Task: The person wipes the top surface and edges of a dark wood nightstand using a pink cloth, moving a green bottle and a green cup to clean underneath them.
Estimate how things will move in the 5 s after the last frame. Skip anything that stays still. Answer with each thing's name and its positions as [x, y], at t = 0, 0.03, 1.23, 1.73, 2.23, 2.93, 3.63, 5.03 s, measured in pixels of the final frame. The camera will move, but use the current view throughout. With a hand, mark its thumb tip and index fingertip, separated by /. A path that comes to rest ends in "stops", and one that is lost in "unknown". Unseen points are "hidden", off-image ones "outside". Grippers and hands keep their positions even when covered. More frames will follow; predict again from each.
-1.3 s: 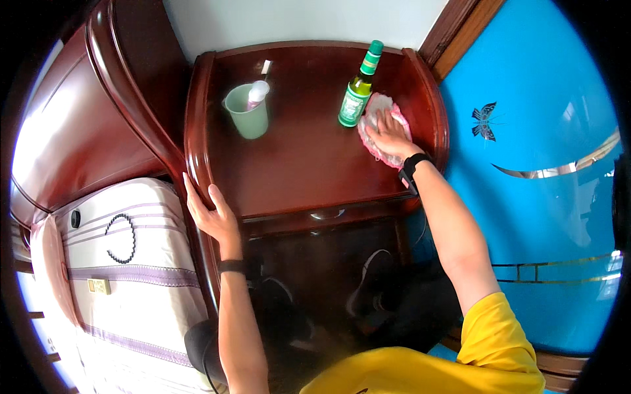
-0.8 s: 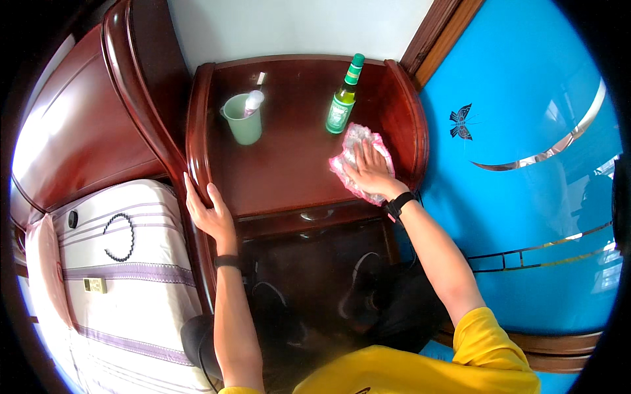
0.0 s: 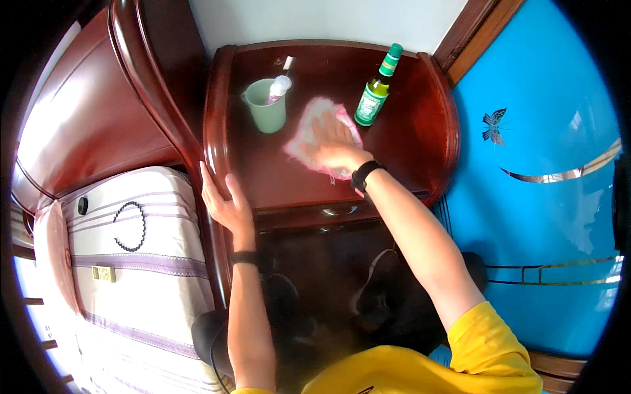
pink-edged cloth: [323, 138] [327, 135] [334, 134] [387, 156] [395, 133] [387, 126] hidden [382, 111]
green glass bottle: [377, 90] [377, 90] [377, 90] [377, 90] [377, 90] [375, 85] hidden [326, 81]
right hand: [307, 141]/[323, 118] [306, 139]/[322, 117] [314, 147]/[317, 118] [368, 168]/[370, 135] [376, 141]/[384, 113] [366, 131]/[373, 114] unknown

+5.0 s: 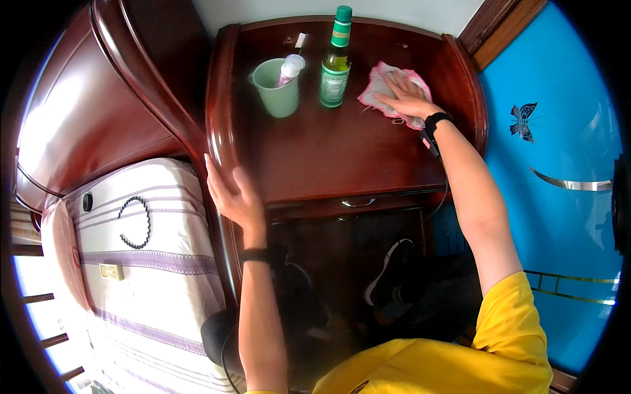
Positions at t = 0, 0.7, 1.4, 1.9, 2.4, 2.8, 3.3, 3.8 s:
pink-edged cloth: [396, 95] [413, 121] [381, 156] [297, 176] [368, 167] [377, 164] [314, 162] [287, 163]
right hand: [375, 100]/[383, 73] [392, 121]/[410, 100] [358, 200]/[360, 147] [294, 217]/[278, 182] [363, 195]/[354, 154] [361, 195]/[359, 149] [296, 199]/[290, 151] [259, 196]/[261, 151]

